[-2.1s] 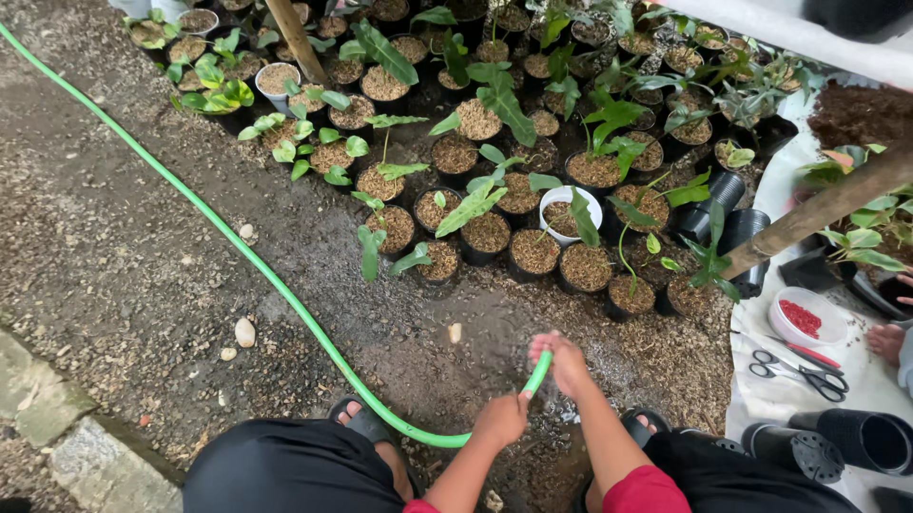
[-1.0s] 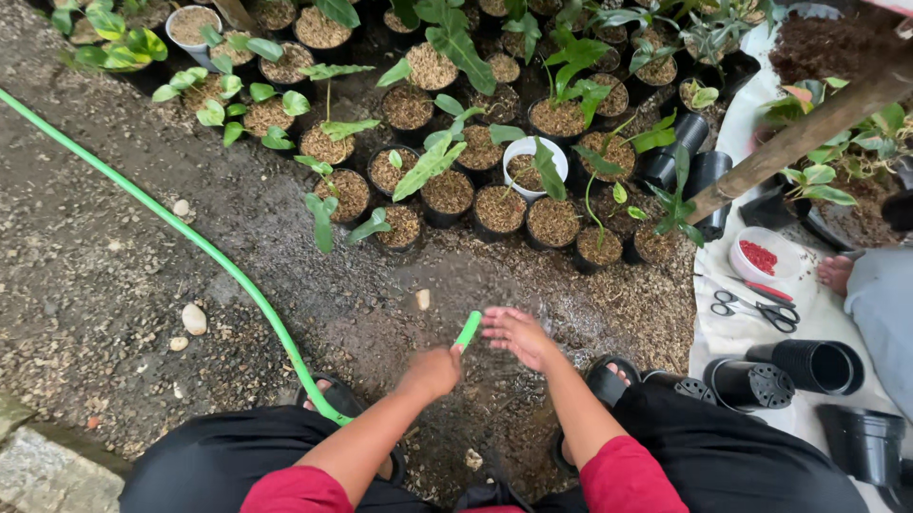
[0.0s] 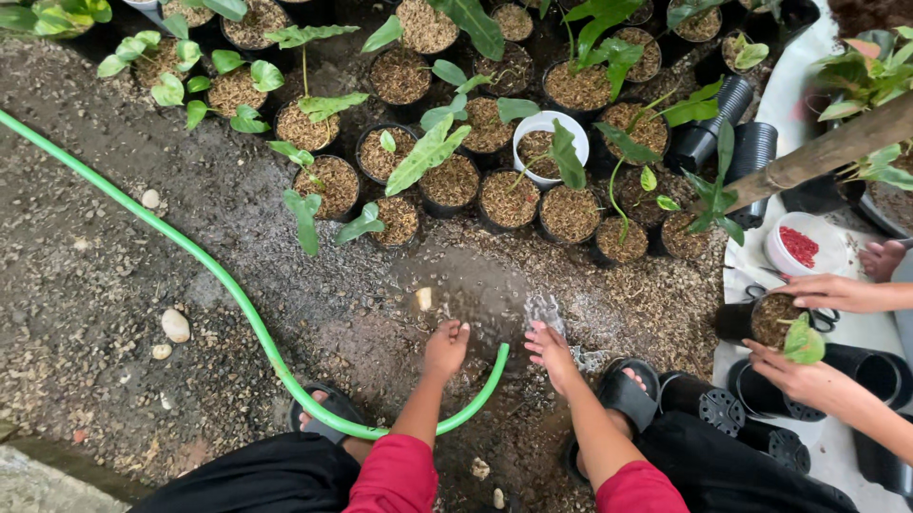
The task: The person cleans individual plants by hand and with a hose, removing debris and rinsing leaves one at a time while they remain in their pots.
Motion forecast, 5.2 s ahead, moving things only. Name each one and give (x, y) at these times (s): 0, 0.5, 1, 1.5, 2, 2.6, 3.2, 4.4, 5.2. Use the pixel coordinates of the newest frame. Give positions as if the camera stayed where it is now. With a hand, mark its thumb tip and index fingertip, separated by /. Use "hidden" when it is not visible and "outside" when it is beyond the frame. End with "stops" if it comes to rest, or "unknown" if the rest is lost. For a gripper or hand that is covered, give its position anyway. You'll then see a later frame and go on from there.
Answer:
black pot with a single red-veined leaf plant: (770, 322) (770, 322) (770, 322) (770, 322) (770, 322) (764, 330) (740, 306) (479, 320) (472, 318)
left hand: (466, 326)/(458, 326) (466, 321)/(460, 321) (520, 287)/(515, 279) (639, 283)/(632, 276) (694, 295)/(687, 289) (725, 318)/(729, 300) (699, 300)/(699, 277) (458, 329)/(448, 305) (470, 375)/(469, 376)
right hand: (541, 323)/(534, 323) (545, 322)/(535, 322) (619, 301)/(612, 298) (712, 308)/(695, 306) (781, 380)/(778, 374) (787, 345)/(791, 335) (762, 325)/(762, 306) (510, 316)/(515, 308) (514, 353)/(518, 361)

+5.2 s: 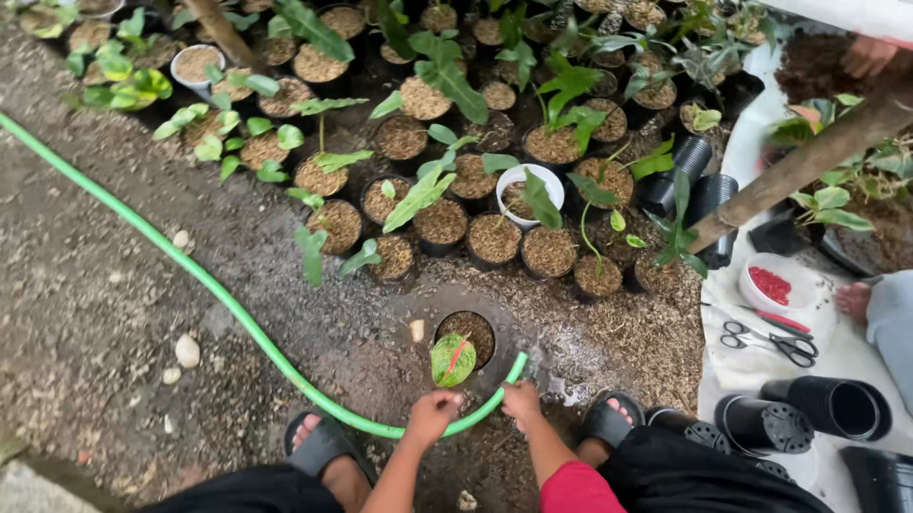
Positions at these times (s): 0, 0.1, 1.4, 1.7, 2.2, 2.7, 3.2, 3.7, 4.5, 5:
green garden hose: (245, 316) (238, 318) (220, 354) (223, 364) (240, 377) (242, 384) (248, 385) (239, 382) stops
left hand: (461, 398)/(460, 400) (469, 395)/(470, 399) (489, 428)/(478, 441) (481, 454)/(470, 455) (479, 429)/(464, 412) (482, 432)/(469, 413) (482, 430)/(470, 416) (483, 430)/(472, 428) (480, 431)/(470, 434) (482, 435)/(470, 439)
right hand: (504, 381)/(508, 388) (503, 382)/(509, 383) (478, 395)/(484, 377) (492, 363)/(486, 354) (520, 324)/(491, 327) (508, 311)/(485, 313) (501, 317)/(478, 321) (493, 327)/(489, 315) (498, 312)/(484, 314) (510, 318)/(490, 322)

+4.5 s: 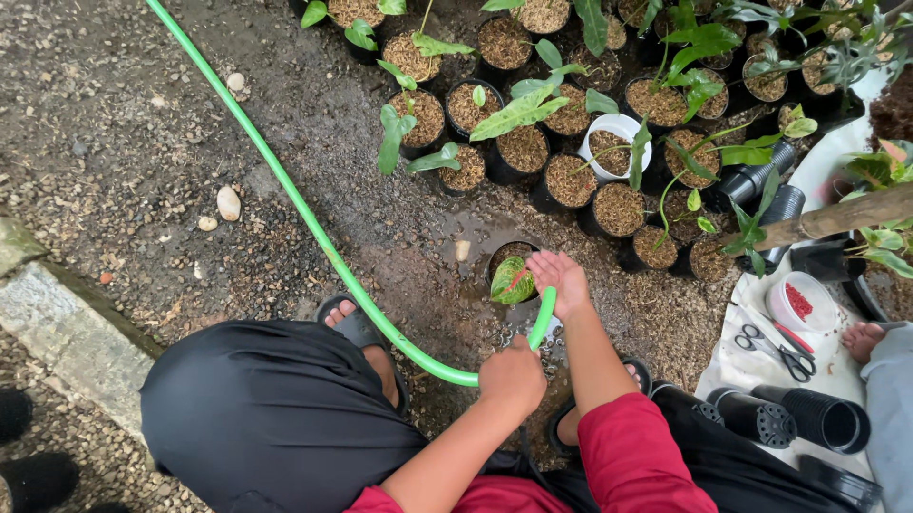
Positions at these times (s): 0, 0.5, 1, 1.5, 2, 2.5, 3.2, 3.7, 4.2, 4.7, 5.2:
green garden hose: (324, 242) (322, 237) (321, 232) (322, 233) (324, 237) (317, 234) (308, 219) (292, 199) stops
left hand: (534, 352)/(517, 354) (535, 357)/(518, 357) (534, 356)/(517, 358) (533, 354)/(516, 354) (530, 350)/(513, 342) (526, 353)/(509, 350) (481, 322)/(477, 335) (509, 277)/(509, 263) (497, 257)/(502, 252) (503, 265)/(512, 268) (498, 265)/(511, 278)
right hand: (559, 252)/(542, 250) (575, 259)/(547, 258) (579, 264)/(552, 263) (574, 242)/(547, 244) (573, 237)/(546, 243) (571, 289)/(554, 283) (516, 331)/(517, 323) (508, 327)/(510, 306) (509, 329)/(509, 310) (508, 322)/(508, 305) (513, 315)/(516, 298)

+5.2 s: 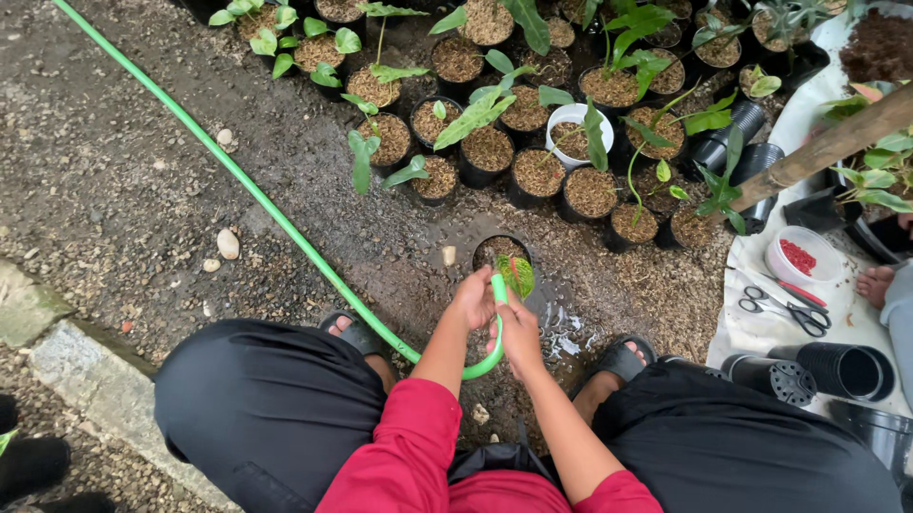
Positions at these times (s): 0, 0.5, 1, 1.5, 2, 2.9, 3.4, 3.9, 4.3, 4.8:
green garden hose: (282, 222) (287, 224) (293, 228) (297, 229) (309, 229) (311, 224) (309, 222) (310, 224) (301, 215) (293, 205)
left hand: (490, 265)/(503, 276) (482, 264)/(495, 263) (486, 289)/(505, 291) (490, 285)/(486, 276) (497, 293)/(490, 282) (479, 279)/(476, 273) (471, 279)/(461, 283) (471, 279)/(461, 276) (469, 284)/(460, 279) (470, 292)/(462, 286)
right hand: (499, 304)/(502, 289) (492, 314)/(494, 300) (521, 326)/(522, 314) (500, 324)/(504, 309) (504, 325)/(505, 311) (513, 320)/(515, 311) (511, 319)/(514, 312) (521, 329)/(523, 324) (526, 304)/(532, 297) (516, 289)/(521, 280)

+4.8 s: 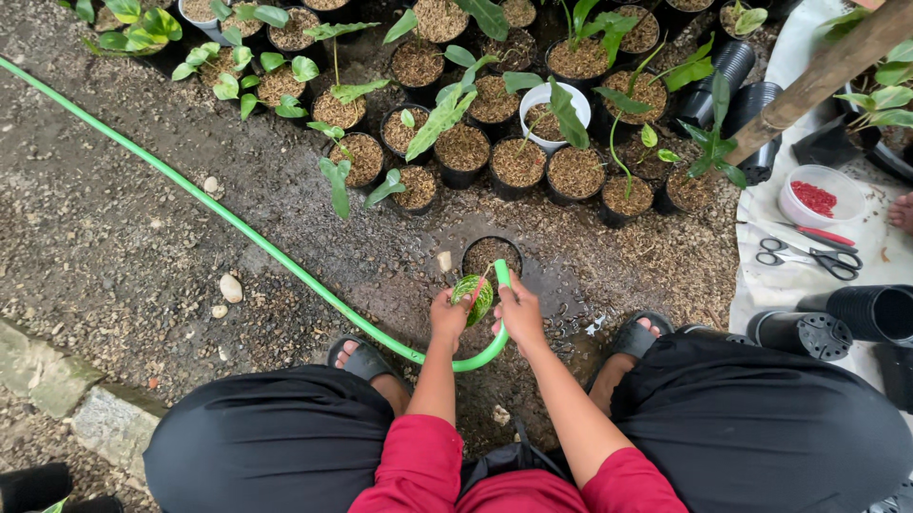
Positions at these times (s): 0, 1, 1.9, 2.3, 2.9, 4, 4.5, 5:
green garden hose: (267, 247) (273, 255) (263, 256) (264, 256) (263, 259) (252, 253) (243, 252) (245, 256)
left hand: (467, 295)/(459, 289) (468, 284)/(468, 278) (465, 279)/(460, 279) (457, 275)/(451, 273) (457, 277)/(451, 277) (479, 293)/(474, 279) (462, 267)/(441, 269) (466, 271)/(484, 283)
right hand: (503, 289)/(509, 277) (493, 324)/(498, 310) (482, 341)/(484, 320) (501, 332)/(503, 319) (506, 326)/(512, 311) (489, 334)/(492, 312) (481, 342)/(479, 316) (483, 340)/(473, 324)

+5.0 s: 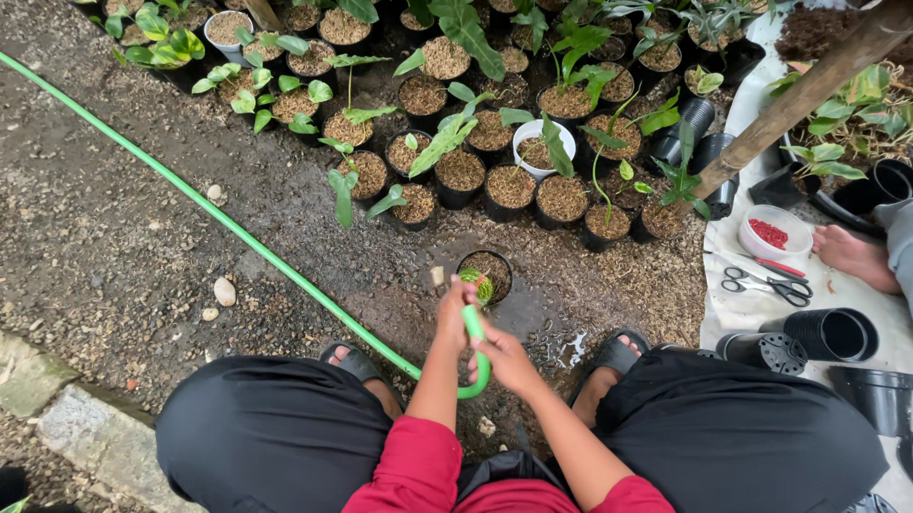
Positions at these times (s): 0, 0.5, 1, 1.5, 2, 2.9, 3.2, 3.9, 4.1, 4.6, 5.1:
green garden hose: (257, 245) (270, 254) (259, 249) (261, 248) (266, 252) (264, 257) (267, 258) stops
left hand: (459, 278)/(475, 290) (499, 331)/(484, 333) (507, 329)/(496, 345) (516, 325)/(505, 341) (509, 324)/(499, 340) stops
right hand: (474, 339)/(464, 326) (505, 304)/(500, 306) (526, 257)/(497, 265) (544, 256)/(512, 257) (517, 257)/(504, 255) (528, 242)/(499, 258) (531, 237)/(504, 254) (531, 243)/(503, 257) (532, 248)/(504, 261) (532, 252)/(505, 262) (526, 254)/(499, 260)

